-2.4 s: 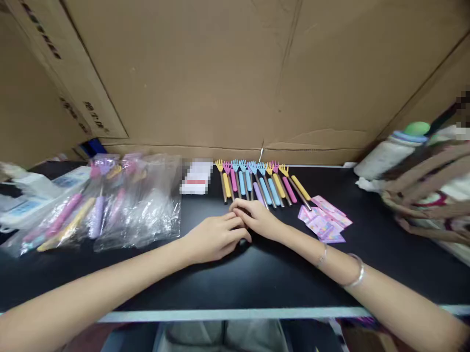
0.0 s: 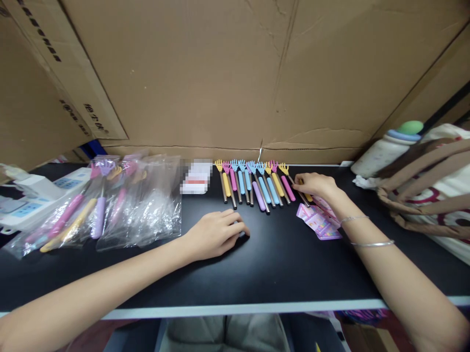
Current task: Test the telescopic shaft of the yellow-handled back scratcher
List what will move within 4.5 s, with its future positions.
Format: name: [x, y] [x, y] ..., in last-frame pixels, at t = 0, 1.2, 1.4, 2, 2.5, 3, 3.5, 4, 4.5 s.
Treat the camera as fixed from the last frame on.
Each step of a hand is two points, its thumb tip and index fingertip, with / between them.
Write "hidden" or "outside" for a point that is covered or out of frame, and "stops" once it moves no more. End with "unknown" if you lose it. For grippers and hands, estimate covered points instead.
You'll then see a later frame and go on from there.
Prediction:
back scratcher with yellow claw and metal shaft: [295, 186] [251, 167] [237, 185] [232, 210] [225, 195] [216, 192] [221, 192] [223, 195] [225, 197]
yellow handle grip: [305, 192] [260, 191] [248, 208] [247, 223] [264, 173] [275, 188] [274, 193] stops
left hand: [239, 233]/[246, 234] [236, 232]/[244, 235] [242, 238]/[244, 241] [230, 209]/[233, 205] [222, 198]/[227, 192] [215, 193]/[219, 189] [216, 194]/[219, 190] [217, 196]/[222, 192] [217, 197]/[221, 194]
right hand: [292, 186]/[298, 188] [259, 177]/[260, 179] [245, 193]/[244, 194] [238, 210]/[236, 212] [264, 176]/[260, 165] [273, 192]/[267, 187] [273, 198]/[263, 193] [271, 198]/[263, 194] [269, 198]/[261, 195]

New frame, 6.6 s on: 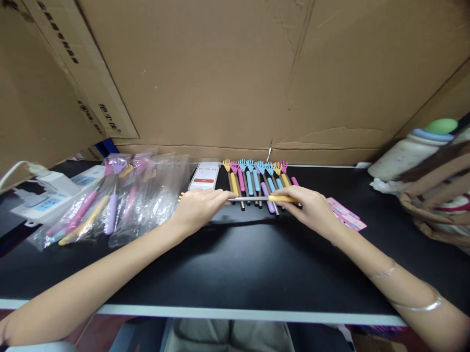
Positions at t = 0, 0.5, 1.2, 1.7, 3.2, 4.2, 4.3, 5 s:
right hand: [279, 202]/[274, 198] [280, 201]/[275, 197] [279, 204]/[273, 200] [276, 207]/[270, 203] [277, 208]/[274, 202] [285, 200]/[283, 201] [285, 201]/[284, 202] [283, 201]/[287, 200]

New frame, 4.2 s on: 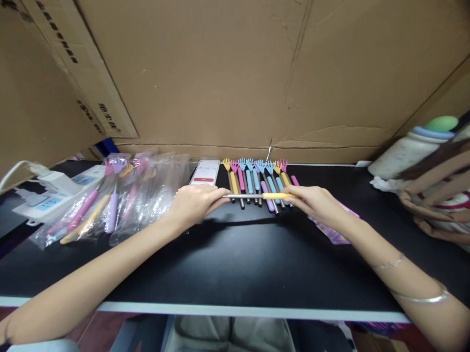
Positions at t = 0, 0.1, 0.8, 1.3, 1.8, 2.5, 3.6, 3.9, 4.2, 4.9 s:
left hand: [227, 199]/[226, 194] [227, 199]/[226, 195] [227, 201]/[225, 199] [229, 200]/[230, 198] [230, 204]/[228, 201] [225, 206]/[229, 201] [217, 196]/[211, 193] [217, 196]/[211, 193] [218, 197]/[208, 196] [217, 201]/[203, 201]
right hand: [284, 199]/[283, 199] [284, 199]/[283, 201] [282, 200]/[287, 199] [279, 203]/[280, 200] [277, 206]/[281, 205] [282, 203]/[287, 204] [285, 199]/[292, 205] [285, 199]/[288, 207] [284, 199]/[288, 206] [283, 204]/[288, 204]

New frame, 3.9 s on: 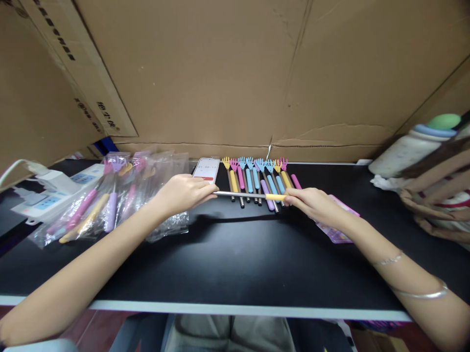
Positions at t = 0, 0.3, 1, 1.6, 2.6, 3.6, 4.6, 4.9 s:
left hand: [217, 194]/[211, 192] [217, 196]/[208, 194] [216, 200]/[203, 200] [218, 202]/[213, 209] [221, 200]/[209, 200] [221, 202]/[210, 202] [220, 197]/[207, 198] [217, 193]/[206, 193]
right hand: [285, 197]/[288, 206] [283, 198]/[288, 205] [283, 203]/[288, 203] [284, 200]/[288, 198] [282, 203]/[286, 216] [280, 201]/[282, 205] [287, 202]/[290, 200] [291, 197]/[294, 195]

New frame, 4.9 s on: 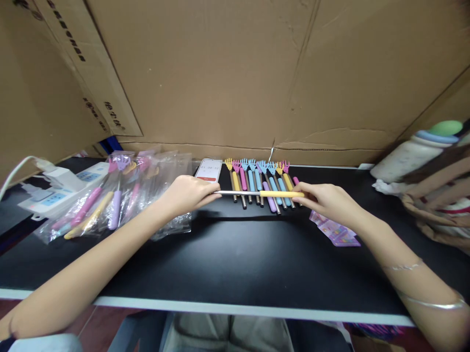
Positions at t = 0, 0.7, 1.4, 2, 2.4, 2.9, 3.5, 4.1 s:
yellow handle grip: [282, 195] [279, 195] [276, 195] [278, 190] [279, 189] [279, 191] [276, 197] [272, 191]
right hand: [293, 199]/[296, 198] [290, 198]/[297, 201] [290, 194]/[288, 199] [296, 185]/[289, 189] [292, 192]/[293, 193] [292, 193]/[292, 195] [290, 195]/[296, 209] [290, 194]/[291, 196]

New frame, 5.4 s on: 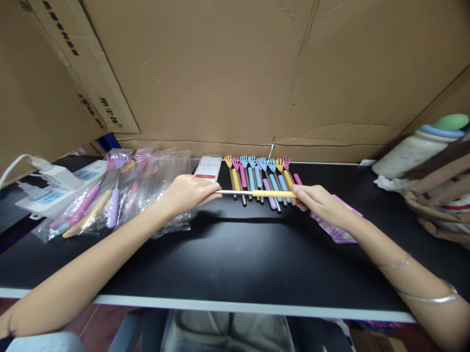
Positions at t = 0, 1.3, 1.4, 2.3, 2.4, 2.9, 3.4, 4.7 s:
yellow handle grip: [275, 194] [268, 195] [268, 195] [272, 197] [272, 197] [268, 200] [268, 198] [274, 196]
left hand: [221, 194]/[211, 192] [220, 193]/[208, 191] [220, 194]/[208, 191] [222, 194]/[209, 194] [222, 196]/[208, 195] [222, 197]/[207, 196] [221, 196]/[208, 194] [226, 198]/[220, 198]
right hand: [291, 189]/[299, 206] [288, 193]/[294, 206] [287, 193]/[296, 207] [294, 202]/[296, 205] [293, 203]/[295, 207] [286, 203]/[290, 210] [286, 200]/[290, 208] [293, 190]/[299, 204]

